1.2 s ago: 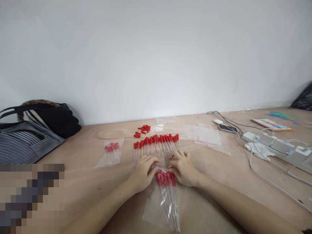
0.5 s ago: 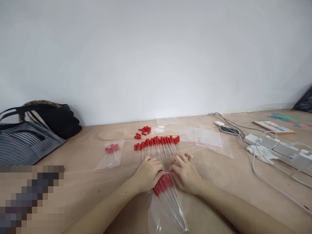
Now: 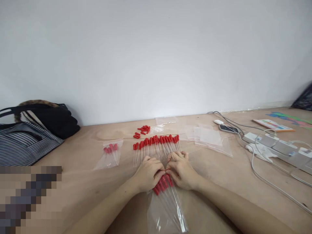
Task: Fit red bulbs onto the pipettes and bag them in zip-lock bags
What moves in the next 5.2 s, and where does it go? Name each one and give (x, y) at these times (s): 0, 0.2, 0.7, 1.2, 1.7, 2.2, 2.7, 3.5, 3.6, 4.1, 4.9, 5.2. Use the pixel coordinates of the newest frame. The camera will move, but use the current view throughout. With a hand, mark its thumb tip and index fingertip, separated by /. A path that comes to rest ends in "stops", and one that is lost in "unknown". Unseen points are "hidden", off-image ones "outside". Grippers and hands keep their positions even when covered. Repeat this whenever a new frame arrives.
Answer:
zip-lock bag of pipettes: (167, 205) (168, 203) (159, 195) (115, 150) (118, 151) (114, 152) stops
clear zip-lock bag: (208, 136) (208, 136) (208, 136) (208, 136) (209, 135) (204, 136) (145, 190) (144, 192) (144, 192) (144, 192) (145, 190) (146, 190)
pipette with red bulb: (178, 144) (178, 144) (178, 144) (178, 144) (178, 144) (178, 144) (178, 144) (172, 152) (174, 152) (174, 153) (180, 166) (179, 169)
left hand: (164, 172)/(162, 177) (159, 172)/(157, 177) (158, 179)/(157, 176) (115, 144)/(114, 144) (124, 150)/(122, 144) (143, 172)/(145, 172) (159, 211)/(161, 185) (140, 152)/(136, 155) (143, 151)/(139, 155) (141, 150)/(139, 158) (166, 215)/(160, 163) (166, 212)/(159, 161)
right hand: (169, 172)/(169, 174) (171, 170)/(171, 173) (169, 164)/(170, 169) (175, 161)/(173, 161) (191, 146)/(188, 145) (208, 137)/(204, 139) (165, 192)/(159, 196) (173, 156)/(171, 157) (175, 155)/(172, 157) (174, 155)/(172, 157) (187, 158)/(186, 157) (186, 160)/(185, 160)

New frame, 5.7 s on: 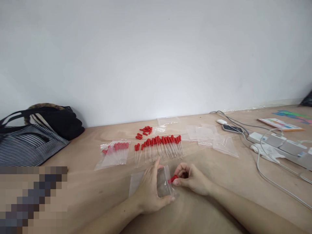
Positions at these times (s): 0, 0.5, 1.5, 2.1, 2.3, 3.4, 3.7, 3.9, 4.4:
clear zip-lock bag: (151, 186) (154, 186) (159, 182) stops
pipette with red bulb: (167, 184) (164, 192) (165, 188) hidden hidden hidden hidden hidden hidden
pipette with red bulb: (181, 146) (181, 146) (181, 146) (181, 146) (181, 146) (181, 145) (187, 139) (189, 158) (182, 167)
left hand: (170, 200)/(160, 157) (163, 206)/(161, 166) (158, 215)/(163, 170) (156, 201)/(158, 176) (155, 195)/(155, 179) (161, 201)/(164, 181) stops
right hand: (173, 183)/(177, 178) (174, 189)/(173, 186) (178, 183)/(174, 186) (175, 185)/(172, 187) (176, 192)/(178, 190) (176, 143)/(182, 143) (183, 139)/(187, 142) (186, 154)/(189, 150) (185, 159)/(185, 159)

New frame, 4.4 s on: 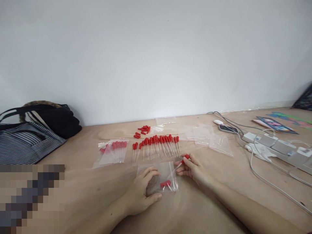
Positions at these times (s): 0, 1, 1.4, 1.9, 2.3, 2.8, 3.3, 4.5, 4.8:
pipette with red bulb: (179, 165) (157, 183) (157, 183) (157, 182) (157, 182) hidden hidden hidden hidden
pipette with red bulb: (176, 146) (176, 146) (176, 145) (185, 149) (182, 162) (166, 172) (161, 180) hidden hidden
pipette with red bulb: (179, 146) (179, 146) (179, 146) (179, 146) (179, 146) (179, 146) (179, 146) (181, 149) (184, 150)
left hand: (159, 197)/(162, 177) (159, 196)/(161, 176) (158, 196)/(161, 178) (159, 197)/(160, 176) (157, 195)/(159, 172) (158, 195)/(158, 171) (158, 195)/(159, 172) (154, 203)/(160, 181) (154, 201)/(160, 179)
right hand: (182, 157)/(182, 158) (182, 151)/(180, 151) (177, 141)/(178, 136) (187, 143)/(184, 138) (186, 156)/(187, 150) (175, 165)/(176, 162) (169, 177)/(170, 175) (178, 141)/(178, 142) (185, 146)/(185, 145)

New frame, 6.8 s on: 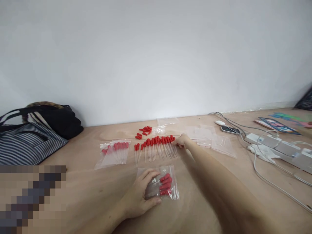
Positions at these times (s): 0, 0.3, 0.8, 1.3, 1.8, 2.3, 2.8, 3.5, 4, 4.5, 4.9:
clear zip-lock bag: (157, 183) (158, 183) (157, 182) (157, 182) (157, 182) (157, 182) (157, 182) (156, 182) (155, 184) (156, 203) (162, 203)
pipette with red bulb: (175, 146) (181, 145) (188, 159) (187, 161) (174, 167) (163, 176) hidden hidden hidden hidden hidden
left hand: (159, 201)/(162, 175) (159, 201)/(162, 175) (158, 201)/(162, 175) (159, 200)/(162, 174) (159, 200)/(161, 172) (159, 201)/(161, 172) (159, 202)/(162, 172) (158, 198)/(161, 173) (160, 171)/(160, 164) (158, 168)/(156, 173) (156, 169)/(152, 175)
right hand: (173, 137)/(173, 138) (177, 138)/(178, 138) (188, 152)/(191, 147) (187, 154)/(191, 150) (181, 159)/(182, 158) (169, 170)/(172, 170) (165, 169)/(169, 167) (162, 177)/(170, 175) (171, 183)/(179, 186) (171, 183)/(175, 183) (171, 177)/(172, 175)

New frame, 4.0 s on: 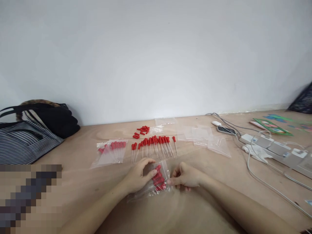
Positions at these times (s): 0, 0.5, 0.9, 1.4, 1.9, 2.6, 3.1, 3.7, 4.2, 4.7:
clear zip-lock bag: (151, 183) (152, 201) (158, 202) (163, 203) (162, 203) (159, 206) (159, 206) (156, 195) (144, 175) (113, 152)
left hand: (156, 170)/(157, 163) (155, 168)/(153, 173) (153, 168)/(149, 174) (155, 174)/(152, 182) (152, 173)/(150, 180) (158, 174)/(155, 179) (160, 174)/(156, 180) (153, 165)/(150, 171) (144, 165)/(137, 151) (114, 145)/(106, 140)
right hand: (168, 182)/(175, 185) (168, 182)/(172, 182) (168, 176)/(169, 174) (168, 174)/(169, 178) (169, 174)/(172, 178) (165, 176)/(169, 181) (164, 177)/(168, 181) (172, 166)/(174, 170) (172, 163)/(172, 162) (193, 141)/(193, 137)

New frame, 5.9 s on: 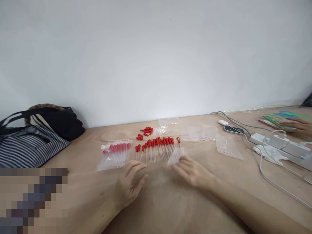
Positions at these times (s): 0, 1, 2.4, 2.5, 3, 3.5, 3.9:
clear zip-lock bag: (177, 157) (155, 183) (155, 184) (155, 184) (154, 182) (154, 184) (154, 186)
left hand: (142, 175)/(146, 170) (172, 201)/(168, 170) (177, 201)/(168, 161) (177, 200)/(168, 162) (171, 198)/(163, 163) (173, 202)/(166, 165) (170, 206)/(166, 166)
right hand: (181, 171)/(173, 168) (176, 178)/(174, 178) (169, 181)/(170, 183) (168, 186)/(170, 186) (167, 182)/(166, 184) (170, 181)/(162, 180) (168, 193)/(160, 175)

